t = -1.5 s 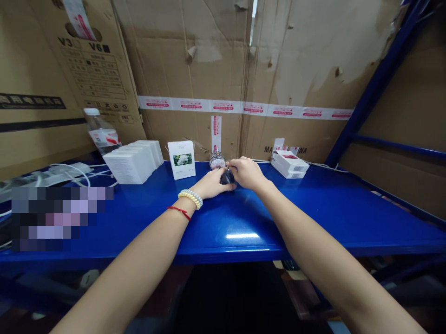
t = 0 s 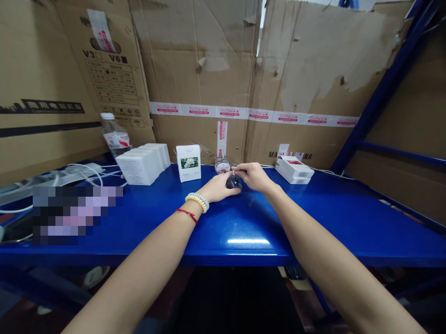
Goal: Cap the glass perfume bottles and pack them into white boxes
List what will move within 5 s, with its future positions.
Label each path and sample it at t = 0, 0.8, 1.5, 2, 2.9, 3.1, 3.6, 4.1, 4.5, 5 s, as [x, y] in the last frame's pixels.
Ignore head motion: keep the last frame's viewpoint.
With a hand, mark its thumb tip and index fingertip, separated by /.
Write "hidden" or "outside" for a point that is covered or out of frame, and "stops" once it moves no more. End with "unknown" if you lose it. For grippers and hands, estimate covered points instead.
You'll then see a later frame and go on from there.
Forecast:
silver perfume cap: hidden hidden hidden hidden hidden [244, 158] [234, 172] [235, 171] [237, 171] [243, 170]
left hand: [241, 191]/[238, 179] [240, 192]/[238, 173] [234, 188]/[233, 181] [234, 188]/[233, 181] [233, 186]/[231, 179] [233, 186]/[231, 178] [232, 186]/[230, 180] [230, 187]/[230, 171] [225, 176]/[226, 168] [224, 179]/[227, 171]
right hand: [236, 172]/[229, 170] [237, 172]/[232, 171] [236, 175]/[238, 171] [239, 178]/[236, 173] [248, 173]/[248, 169] [247, 157]/[248, 152] [235, 185]/[232, 168] [237, 189]/[239, 160] [249, 181]/[249, 164] [249, 176]/[244, 170]

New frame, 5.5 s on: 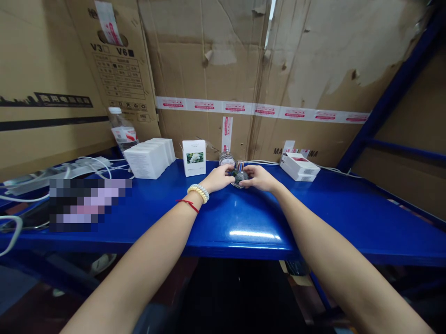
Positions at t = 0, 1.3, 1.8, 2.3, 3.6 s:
left hand: [234, 181]/[238, 169] [233, 174]/[236, 168] [231, 178]/[237, 169] [223, 171]/[226, 166] [220, 175]/[224, 164]
right hand: [239, 186]/[237, 176] [254, 174]/[253, 168] [240, 187]/[238, 176] [254, 175]/[250, 166] [251, 179]/[246, 166]

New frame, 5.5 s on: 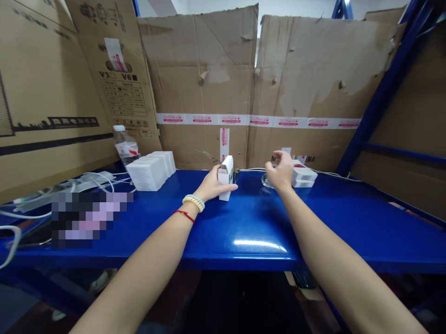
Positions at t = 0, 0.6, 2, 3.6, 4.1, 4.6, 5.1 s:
round glass perfume bottle with green floral label: [270, 180] [273, 179] [273, 179] hidden [260, 154] [246, 170] [243, 180]
silver perfume cap: [275, 164] [274, 170] [274, 170] hidden [277, 144] [251, 155] [244, 171]
white box with green flower picture: [226, 178] [236, 184] [241, 186] [241, 187] [243, 188] [242, 194] [238, 201]
left hand: [233, 187]/[224, 165] [243, 196]/[228, 161] [239, 175]/[236, 182] [236, 167]/[235, 176] [245, 182]/[240, 176] [243, 176]/[242, 178] [243, 182]/[244, 186]
right hand: [267, 164]/[271, 154] [236, 180]/[235, 163] [248, 165]/[245, 168] unknown

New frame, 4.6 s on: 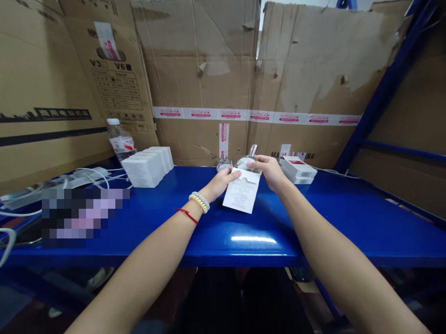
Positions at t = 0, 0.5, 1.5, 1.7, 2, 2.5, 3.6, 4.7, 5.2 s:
round glass perfume bottle with green floral label: [247, 166] [243, 176] hidden hidden hidden hidden hidden hidden hidden
silver perfume cap: [253, 150] [245, 166] hidden hidden hidden hidden hidden hidden hidden
white box with green flower picture: [242, 190] [237, 198] [239, 179] [239, 179] [238, 180] [239, 181] [239, 186] [225, 178] [189, 161]
left hand: [244, 172]/[242, 174] [244, 178]/[244, 182] [237, 170]/[229, 157] [233, 168]/[223, 156] [232, 166]/[230, 160] [233, 169]/[231, 161] [236, 181]/[241, 170] [230, 186]/[218, 163] [197, 165]/[181, 151]
right hand: [247, 165]/[247, 163] [247, 178]/[243, 162] [252, 162]/[251, 161] [252, 160]/[250, 161] [247, 168]/[251, 161] [247, 169]/[248, 153] [245, 174]/[244, 171] [229, 185]/[225, 165] [225, 202]/[220, 188]

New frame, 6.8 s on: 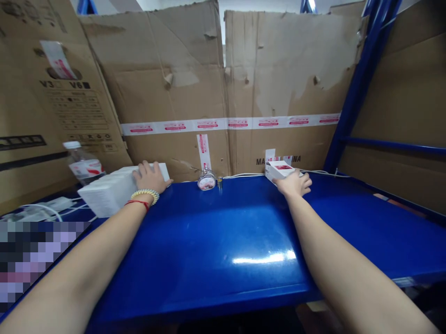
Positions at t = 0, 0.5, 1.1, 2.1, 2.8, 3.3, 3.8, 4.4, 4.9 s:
white box with green flower picture: [159, 173] [145, 177] stops
white box with red flower picture: [281, 170] [257, 152] [200, 172] [166, 179] stops
round glass perfume bottle with pink floral label: [206, 182] [206, 182] [206, 182] [206, 182] [206, 182] [206, 182] [206, 181] [204, 194] [204, 197]
left hand: [170, 179]/[154, 164] [190, 183]/[186, 185] [198, 190]/[196, 186] [177, 197]/[160, 190] [174, 189]/[145, 178] [193, 186]/[193, 181] [206, 184]/[201, 179] [204, 196]/[201, 190] [204, 197]/[202, 190]
right hand: [274, 178]/[292, 170] [255, 168]/[272, 158] [212, 206]/[215, 181] [224, 208]/[226, 192] [224, 208]/[224, 197] stops

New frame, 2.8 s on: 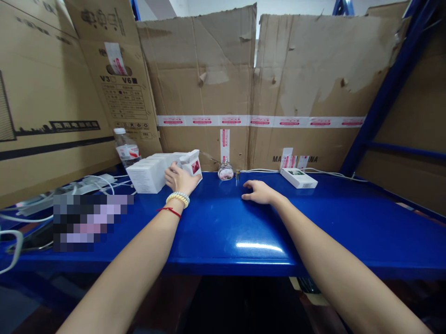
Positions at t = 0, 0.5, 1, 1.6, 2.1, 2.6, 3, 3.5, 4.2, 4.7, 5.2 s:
round glass perfume bottle with pink floral label: [225, 173] [225, 173] [226, 172] [224, 183] [225, 185] [225, 185] [226, 185] [226, 185] [237, 190] [237, 188] [234, 191]
left hand: [200, 175]/[177, 163] [217, 175]/[216, 170] [226, 174]/[221, 170] [225, 184]/[222, 179] [226, 185]/[223, 179] [226, 185]/[224, 180] [226, 185]/[224, 180] [226, 185]/[224, 179] [233, 194]/[238, 179] [225, 187]/[227, 176] [229, 186]/[231, 177]

